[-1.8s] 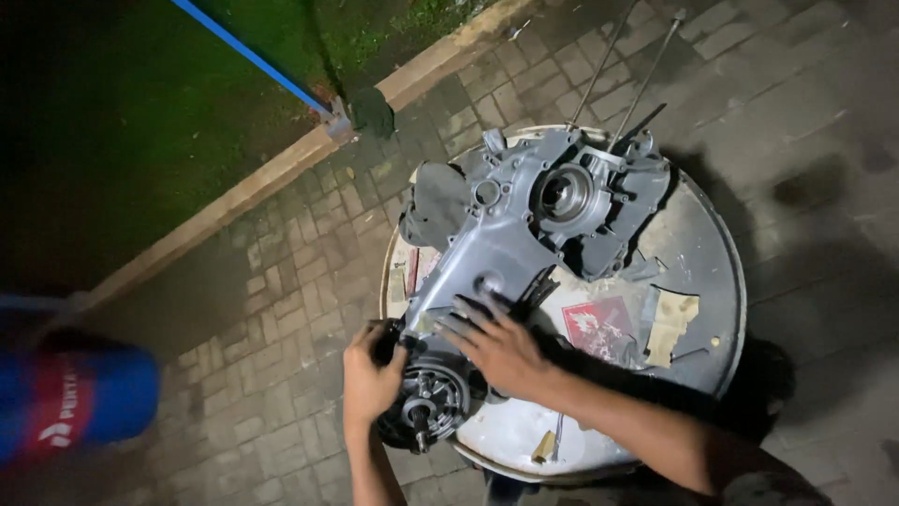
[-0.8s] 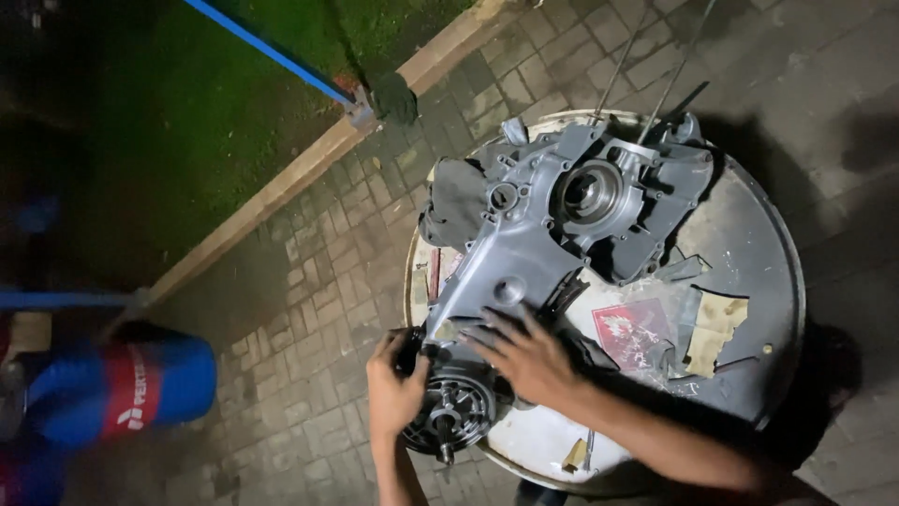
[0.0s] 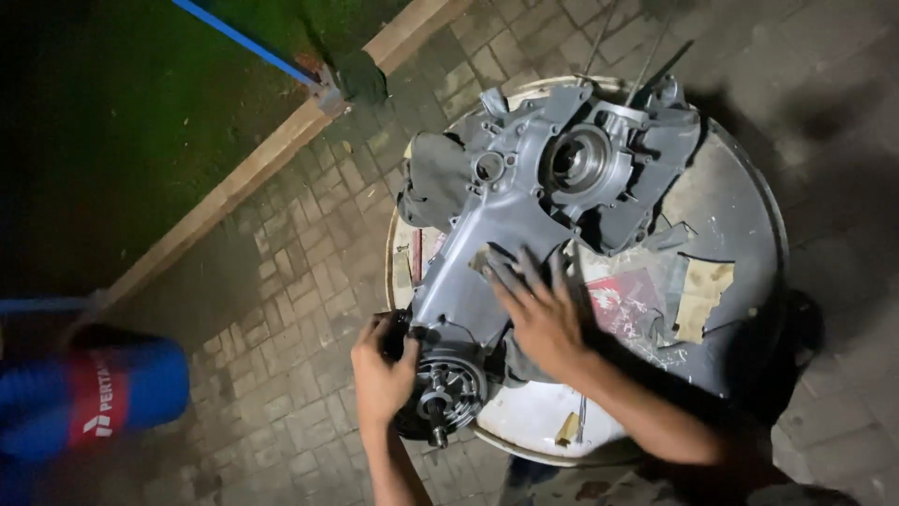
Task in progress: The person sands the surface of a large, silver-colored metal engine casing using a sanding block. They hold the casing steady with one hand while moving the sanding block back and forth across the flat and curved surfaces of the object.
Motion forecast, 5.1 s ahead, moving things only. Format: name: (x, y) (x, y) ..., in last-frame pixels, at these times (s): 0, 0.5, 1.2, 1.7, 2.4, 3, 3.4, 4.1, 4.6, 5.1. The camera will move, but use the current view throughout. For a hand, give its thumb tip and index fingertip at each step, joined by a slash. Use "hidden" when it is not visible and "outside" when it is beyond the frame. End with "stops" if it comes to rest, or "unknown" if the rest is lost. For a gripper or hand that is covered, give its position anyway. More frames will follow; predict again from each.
silver metal engine casing: (508, 235) (510, 234) (508, 242) (509, 239) (502, 242) (486, 251) (486, 251) (486, 251) (488, 251) (479, 251)
small folded sandpaper piece: (483, 261) (463, 310) (465, 287) (437, 305) (470, 236) (456, 280) (452, 303) (483, 271) (500, 277) (495, 316)
left hand: (410, 334)/(408, 315) (411, 336)/(405, 313) (409, 339)/(409, 329) (409, 340)/(401, 319) (411, 346)/(399, 322) (536, 339)/(494, 294) (532, 367)/(477, 325) (550, 310)/(488, 283) (578, 323)/(506, 293) (554, 352)/(497, 324)
right hand: (523, 322)/(485, 269) (524, 346)/(462, 318) (515, 328)/(462, 290) (496, 346)/(446, 315) (519, 278)/(472, 250) (527, 305)/(470, 286) (500, 337)/(462, 296) (482, 155)/(471, 140) (501, 147)/(525, 179) (496, 154)/(522, 178)

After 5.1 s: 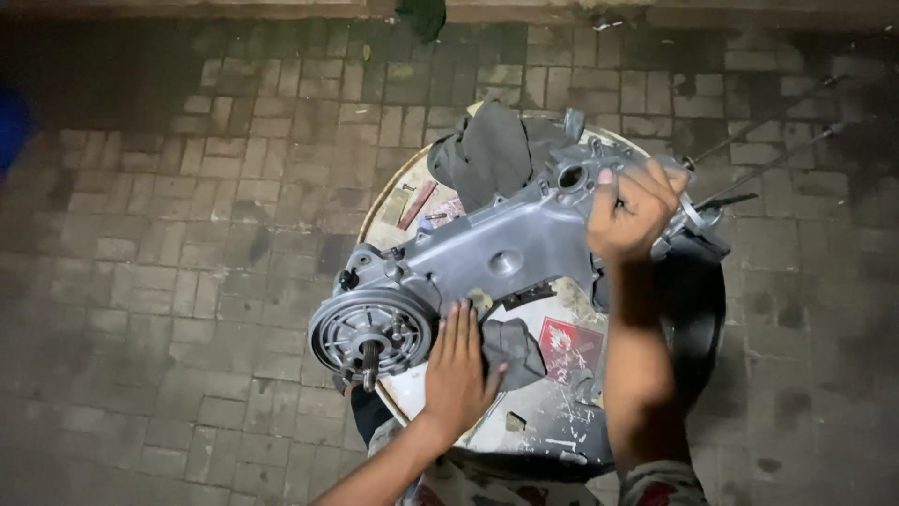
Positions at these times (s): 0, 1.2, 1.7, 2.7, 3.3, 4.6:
small folded sandpaper piece: (478, 302) (511, 299) (533, 268) (491, 303) (548, 272) (566, 257)
left hand: (511, 362)/(475, 310) (533, 361)/(504, 305) (563, 339)/(529, 276) (515, 365)/(486, 313) (569, 342)/(544, 281) (575, 331)/(561, 266)

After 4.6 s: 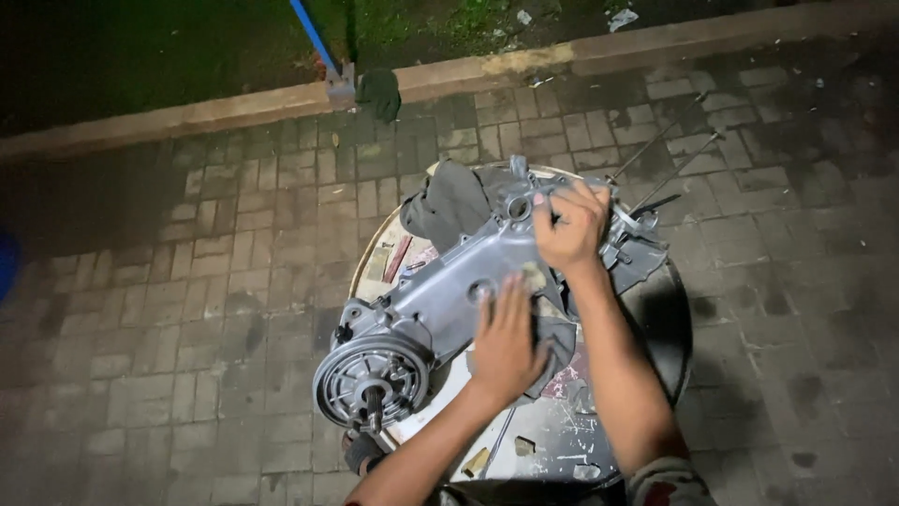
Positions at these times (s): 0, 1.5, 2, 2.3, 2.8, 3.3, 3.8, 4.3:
small folded sandpaper piece: (531, 277) (491, 289) (492, 287) (487, 284) (481, 300) (481, 299) (476, 301) (484, 299)
left hand: (554, 341)/(528, 285) (531, 350)/(492, 298) (537, 345)/(494, 295) (518, 360)/(488, 305) (361, 317)/(342, 304) (393, 329)/(368, 303) stops
right hand: (542, 193)/(552, 230) (542, 195)/(556, 236) (541, 203)/(553, 233) (499, 306)/(483, 286) (488, 327)/(477, 308) (477, 306)/(481, 298) (491, 317)/(465, 303) (493, 328)/(471, 307)

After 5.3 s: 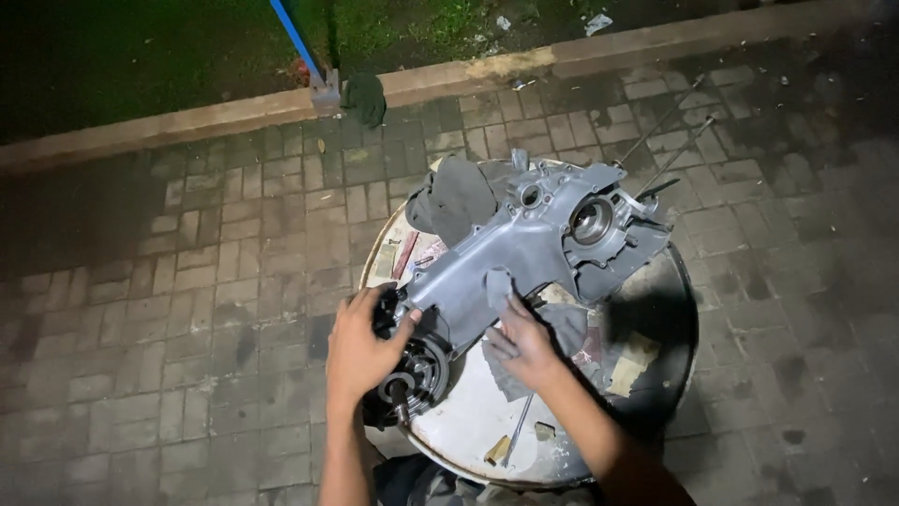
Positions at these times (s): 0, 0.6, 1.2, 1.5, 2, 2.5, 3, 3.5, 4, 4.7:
small folded sandpaper piece: (499, 287) (495, 285) (444, 310) (455, 294) (504, 261) (442, 301) (465, 246) (456, 244) (443, 311) (458, 323)
left hand: (418, 313)/(394, 297) (415, 310)/(392, 296) (409, 310)/(394, 294) (411, 308)/(388, 287) (403, 300)/(388, 295) (394, 294)/(386, 291) (382, 302)/(378, 293) (392, 313)/(381, 285) (404, 313)/(387, 289) (408, 312)/(385, 284)
right hand: (503, 306)/(494, 286) (498, 312)/(489, 300) (461, 345)/(434, 317) (458, 304)/(452, 300) (526, 299)/(509, 286) (453, 333)/(431, 317) (489, 286)/(467, 273) (470, 298)/(456, 280) (470, 334)/(432, 317) (498, 342)/(445, 326)

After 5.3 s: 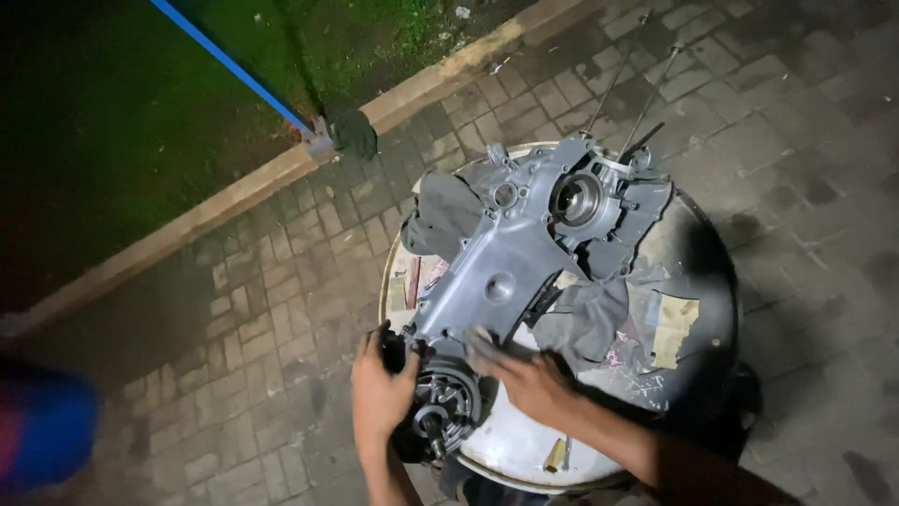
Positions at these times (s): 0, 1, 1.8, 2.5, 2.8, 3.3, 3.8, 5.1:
silver metal engine casing: (511, 260) (514, 259) (514, 261) (511, 258) (511, 258) (509, 260) (503, 262) (492, 257)
small folded sandpaper piece: (482, 347) (544, 346) (544, 244) (539, 250) (529, 254) (522, 253) (448, 373) (220, 428)
left hand: (414, 350)/(387, 324) (409, 353)/(394, 326) (407, 356)/(394, 325) (405, 355)/(392, 326) (403, 354)/(392, 326) (402, 356)/(388, 330) (375, 348)/(377, 332) (354, 370)/(353, 339)
right hand: (509, 373)/(469, 351) (522, 360)/(486, 340) (544, 287)/(519, 244) (558, 301)/(528, 253) (553, 303)/(524, 269) (548, 294)/(509, 256) (534, 359)/(517, 352) (445, 365)/(422, 371)

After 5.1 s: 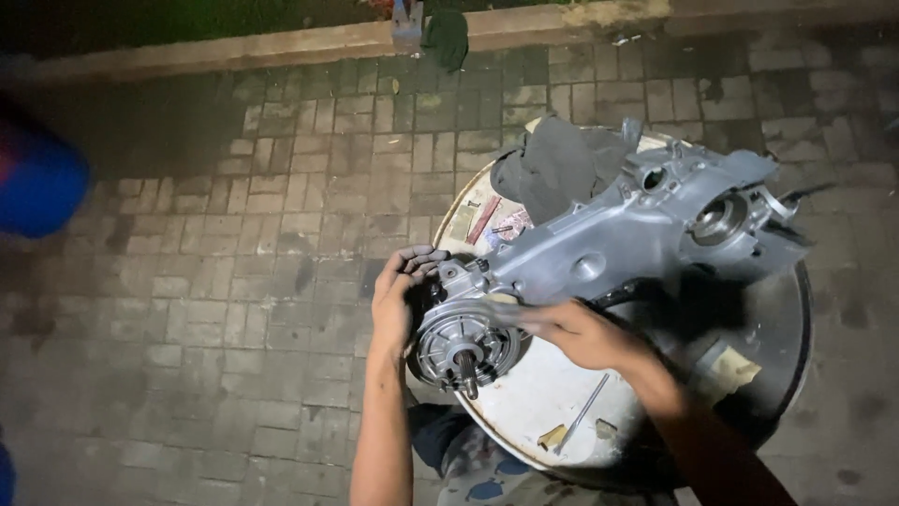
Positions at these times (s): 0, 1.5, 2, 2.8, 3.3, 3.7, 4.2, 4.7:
silver metal engine casing: (615, 239) (610, 246) (634, 253) (624, 251) stops
small folded sandpaper piece: (500, 305) (579, 294) (587, 372) (597, 401) stops
small grey rag: (649, 312) (649, 312) (649, 312) (635, 330) (517, 284) (532, 299) (573, 314) (565, 311)
left hand: (421, 279)/(429, 248) (411, 279)/(417, 266) (550, 368)/(547, 337) (444, 310)/(438, 307) (443, 304)/(436, 322) (444, 304)/(434, 310) (441, 307)/(434, 295) (439, 307)/(425, 297)
right hand: (522, 319)/(493, 313) (581, 306)/(566, 289) (575, 370)/(569, 347) (652, 362)/(637, 353) (502, 286)/(504, 284) (538, 300)/(527, 305) (598, 255)/(594, 288) (602, 251)/(589, 272)

